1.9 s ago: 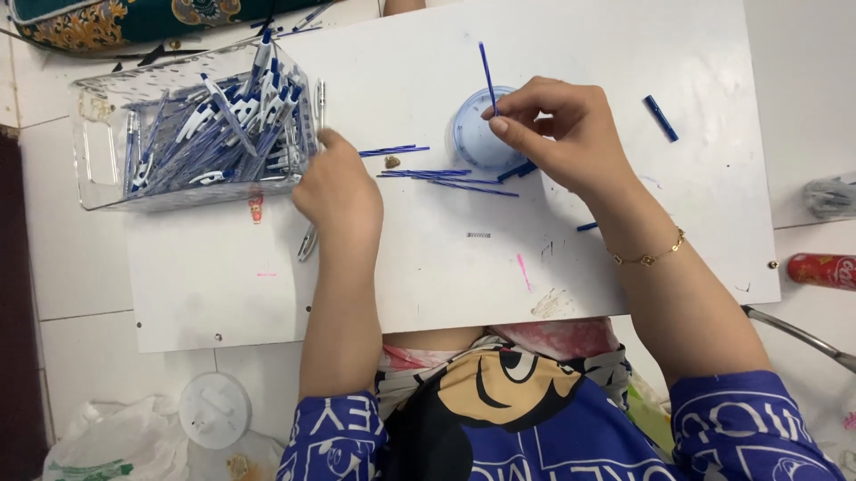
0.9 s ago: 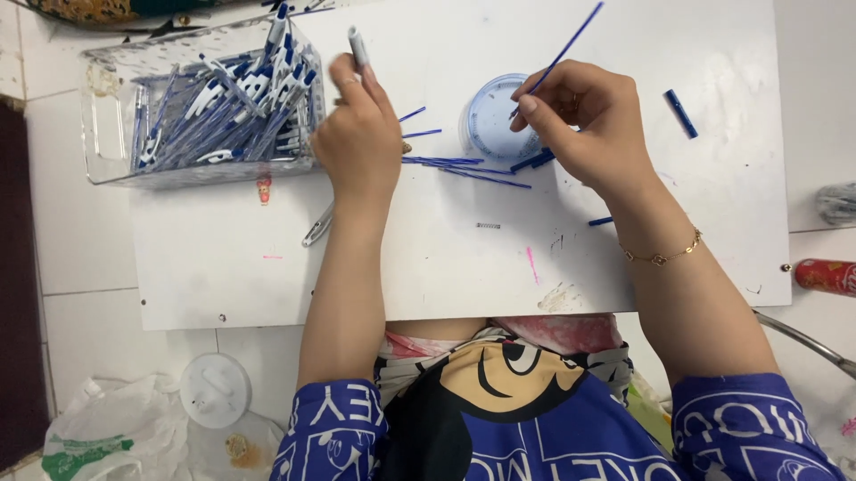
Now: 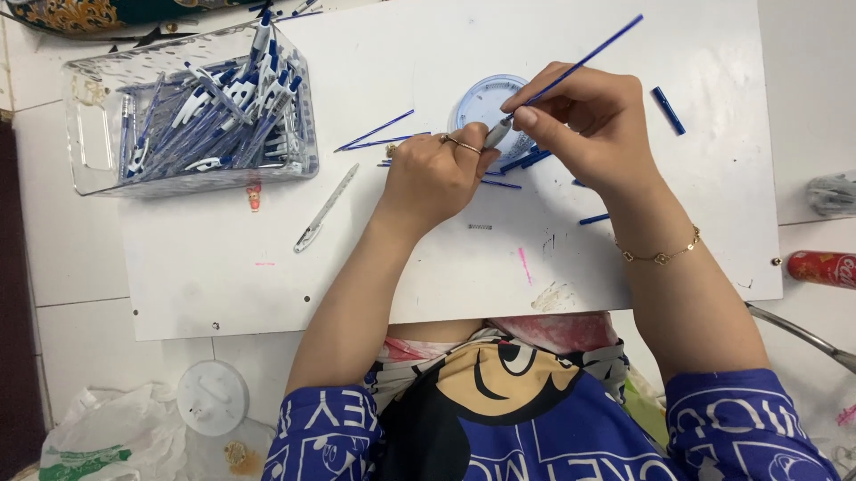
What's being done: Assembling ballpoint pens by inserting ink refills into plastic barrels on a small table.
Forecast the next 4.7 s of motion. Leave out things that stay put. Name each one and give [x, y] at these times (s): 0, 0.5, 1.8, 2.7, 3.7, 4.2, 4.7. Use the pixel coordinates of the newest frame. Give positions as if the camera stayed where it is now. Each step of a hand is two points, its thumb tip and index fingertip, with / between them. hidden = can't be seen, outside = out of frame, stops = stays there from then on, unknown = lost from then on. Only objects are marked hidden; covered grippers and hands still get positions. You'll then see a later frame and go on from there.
clear pen barrel with white clip: [487, 140] [473, 126] [395, 131] [395, 130] [218, 71] [199, 103] [199, 103]
blue ink refill: [575, 67] [553, 83] [493, 102] [485, 102] hidden hidden hidden
blue pen plunger tube: hidden hidden [557, 69] [535, 84] [225, 50] [207, 46] [207, 46]
left hand: [491, 141]/[473, 128] [476, 123]/[471, 111] [460, 109]/[448, 114] [465, 110]/[448, 111] [250, 62]/[220, 52] [345, 75]/[318, 37] [358, 164]/[343, 155]
right hand: [518, 124]/[515, 111] [498, 124]/[489, 109] [565, 77]/[562, 59] [554, 85]/[530, 83] [516, 93]/[518, 38] [510, 121]/[503, 100] [532, 106]/[520, 94]

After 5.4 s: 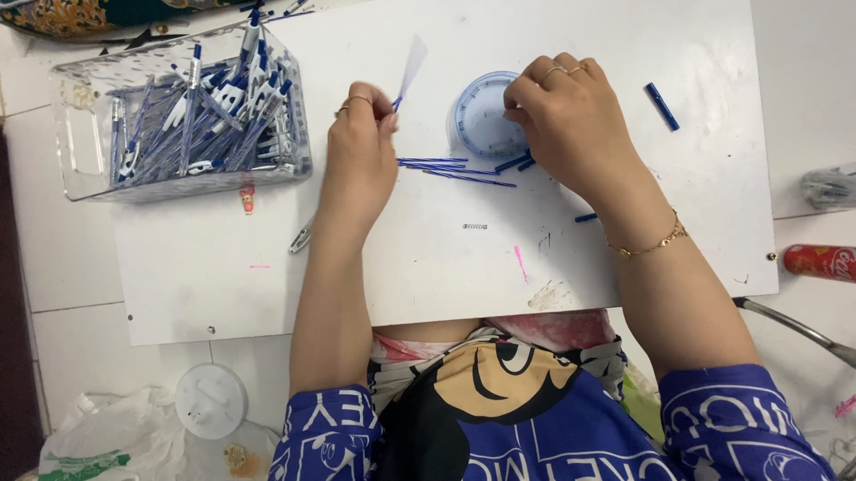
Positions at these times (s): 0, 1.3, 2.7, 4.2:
blue ink refill: [404, 86] [399, 90] [425, 79] [528, 126]
blue pen plunger tube: hidden hidden [531, 163] [570, 62]
small metal spring: hidden [471, 125] [450, 138] [498, 169]
left hand: [385, 120]/[387, 112] [429, 109]/[419, 94] [442, 117]/[443, 103] [494, 186]/[500, 171]
right hand: [514, 101]/[516, 105] [481, 135]/[488, 129] [530, 167]/[526, 160] [577, 48]/[574, 49]

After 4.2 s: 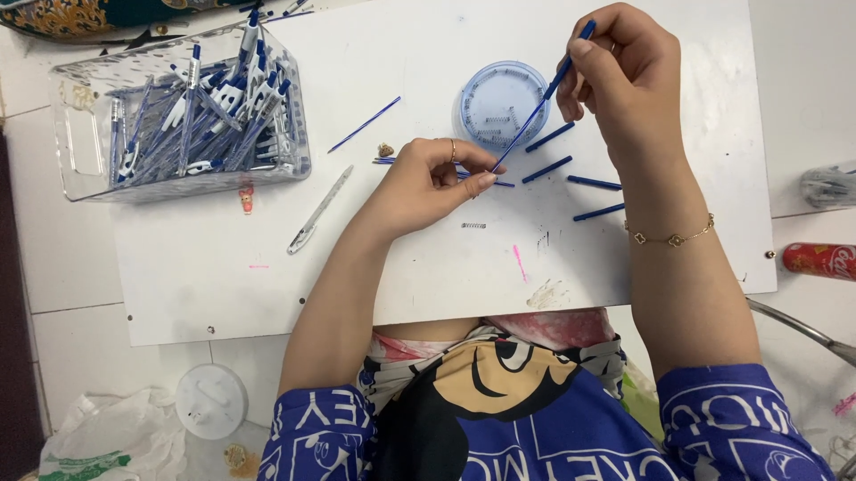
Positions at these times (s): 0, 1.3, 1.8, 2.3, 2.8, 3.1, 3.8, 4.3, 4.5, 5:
clear pen barrel with white clip: [320, 210] hidden [321, 91] [329, 101] [358, 92] [436, 96] [275, 50] [171, 106] hidden hidden
blue ink refill: [527, 124] [513, 91] [498, 65] [465, 75] [457, 76] [426, 98] hidden hidden hidden hidden
blue pen plunger tube: [568, 60] [578, 48] [575, 34] [550, 47] [534, 62] [527, 78] hidden hidden hidden hidden
small metal spring: [496, 167] [476, 116] [448, 86] [421, 91] hidden hidden hidden hidden hidden hidden
left hand: [492, 184]/[499, 170] [342, 187]/[350, 177] [249, 96]/[271, 90] [254, 104]/[275, 95] [287, 105]/[294, 85] [389, 112]/[382, 102] [214, 100]/[209, 75] [173, 101]/[154, 78] [219, 120]/[228, 98] [288, 105]/[246, 46]
right hand: [576, 46]/[573, 47] [607, 35]/[587, 31] [593, 30]/[591, 18] [562, 47]/[561, 30] [547, 63]/[546, 47] [514, 90]/[510, 72] [478, 207]/[457, 162] [489, 226]/[478, 217] [499, 173]/[488, 165] [509, 94]/[511, 101]

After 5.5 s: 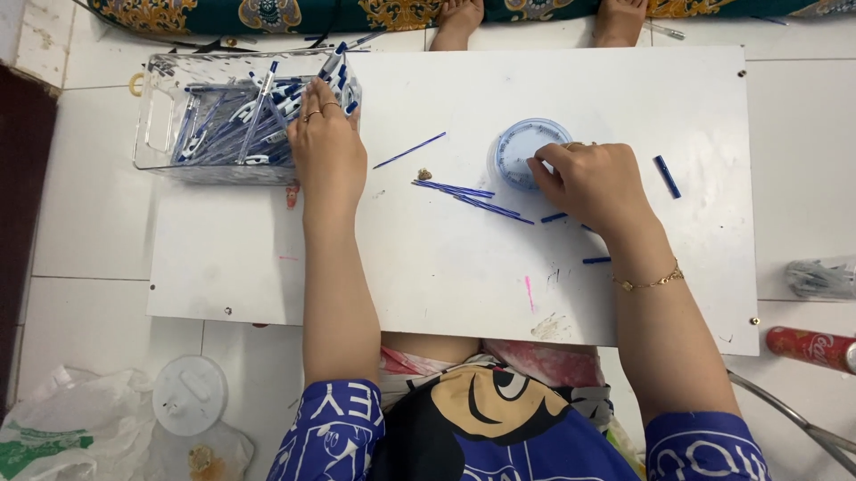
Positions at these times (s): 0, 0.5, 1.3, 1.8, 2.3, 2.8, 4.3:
clear pen barrel with white clip: hidden hidden [464, 161] [446, 167] [434, 146] [443, 161] hidden
blue pen plunger tube: hidden hidden hidden [546, 158] [610, 180] [624, 164] [624, 164]
blue ink refill: hidden hidden hidden hidden hidden [515, 174] [498, 186]
left hand: [353, 111]/[318, 83] [344, 93]/[350, 77] [529, 168]/[532, 152] [529, 171]/[494, 158] [488, 156]/[511, 127] [491, 169]/[518, 147] [442, 108]/[436, 85]
right hand: [537, 158]/[544, 164] [542, 152]/[555, 169] [526, 175]/[529, 186] [558, 148]/[555, 182] [619, 143]/[641, 195] [521, 188]/[514, 176] [530, 185]/[527, 185]

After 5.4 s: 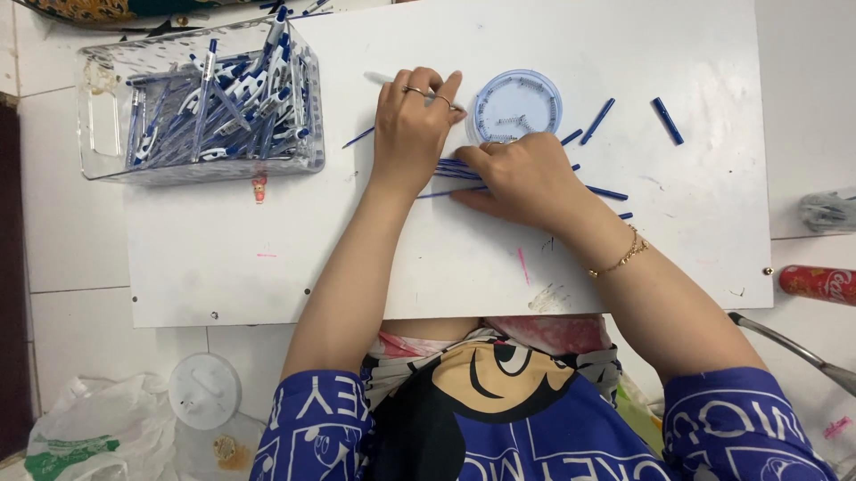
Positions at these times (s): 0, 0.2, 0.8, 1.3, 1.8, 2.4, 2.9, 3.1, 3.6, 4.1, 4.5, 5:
clear pen barrel with white clip: [415, 91] [408, 83] [412, 71] stops
blue ink refill: [452, 191] [455, 174] stops
clear pen barrel with white clip: hidden hidden hidden [350, 94] [412, 113] [420, 117] [413, 119] [423, 112] [413, 108] [439, 140] [426, 158] [387, 121]
blue pen plunger tube: hidden hidden hidden [381, 84] [561, 73] [595, 54] [650, 37] [663, 33] [653, 39] [570, 84] [608, 132] [574, 161]
blue ink refill: hidden hidden hidden hidden [496, 91] [513, 86] [544, 77] [560, 69] [548, 79] [500, 114] [468, 160] hidden
left hand: [457, 106]/[457, 74] [448, 99]/[447, 66] [315, 142]/[281, 71] [370, 87]/[374, 75] [449, 105]/[450, 89] [459, 109]/[457, 90] [449, 108]/[449, 90] [450, 116]/[474, 87] [455, 98]/[441, 57] [472, 130]/[475, 123] [429, 164]/[445, 152] [388, 132]/[405, 82]
right hand: [464, 188]/[471, 156] [467, 169]/[470, 160] [472, 143]/[482, 138] [503, 114]/[491, 96] [571, 58]/[560, 93] [615, 29]/[599, 92] [667, 7]/[624, 48] outside/[650, 31] [678, 5]/[621, 42] [576, 56]/[563, 90] [614, 103]/[613, 108] [593, 97]/[621, 117]

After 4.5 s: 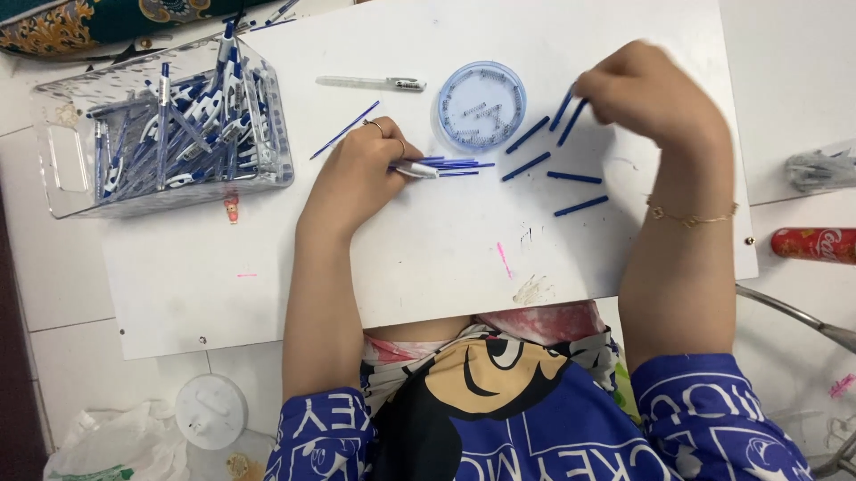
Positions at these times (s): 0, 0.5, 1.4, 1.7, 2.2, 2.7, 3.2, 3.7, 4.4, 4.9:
clear pen barrel with white clip: [163, 128] [163, 128] [163, 128] [163, 128] [164, 95] [426, 113] [385, 90] [378, 102] [344, 76] [342, 78]
blue ink refill: hidden hidden hidden hidden hidden hidden [543, 52] [528, 83] [439, 141] [432, 180]
blue pen plunger tube: [166, 69] [166, 69] [166, 69] [166, 69] [330, 84] [503, 100] [618, 36] [611, 34] [475, 120] hidden
clear pen barrel with white clip: [399, 164] [353, 131] [379, 104] stops
blue pen plunger tube: [572, 122] [542, 154] [542, 154] [542, 154] [542, 154] [542, 154] [542, 154] [542, 154] hidden hidden
small metal spring: hidden hidden hidden hidden hidden hidden [469, 70] [389, 148] stops
left hand: [402, 170]/[417, 156] [357, 142]/[367, 90] [276, 108]/[274, 55] [181, 110]/[151, 147] [135, 153]/[176, 163] [373, 102]/[382, 140] [312, 94]/[324, 128] [325, 92]/[339, 136] [278, 89]/[300, 119] [276, 89]/[301, 118]
right hand: [583, 88]/[584, 93] [561, 84]/[593, 101] [585, 70]/[606, 96] [573, 65]/[596, 89] [580, 48]/[602, 83] [491, 79]/[507, 127] outside/[633, 26] outside/[613, 33] [454, 105]/[478, 145] [433, 149]/[448, 172]

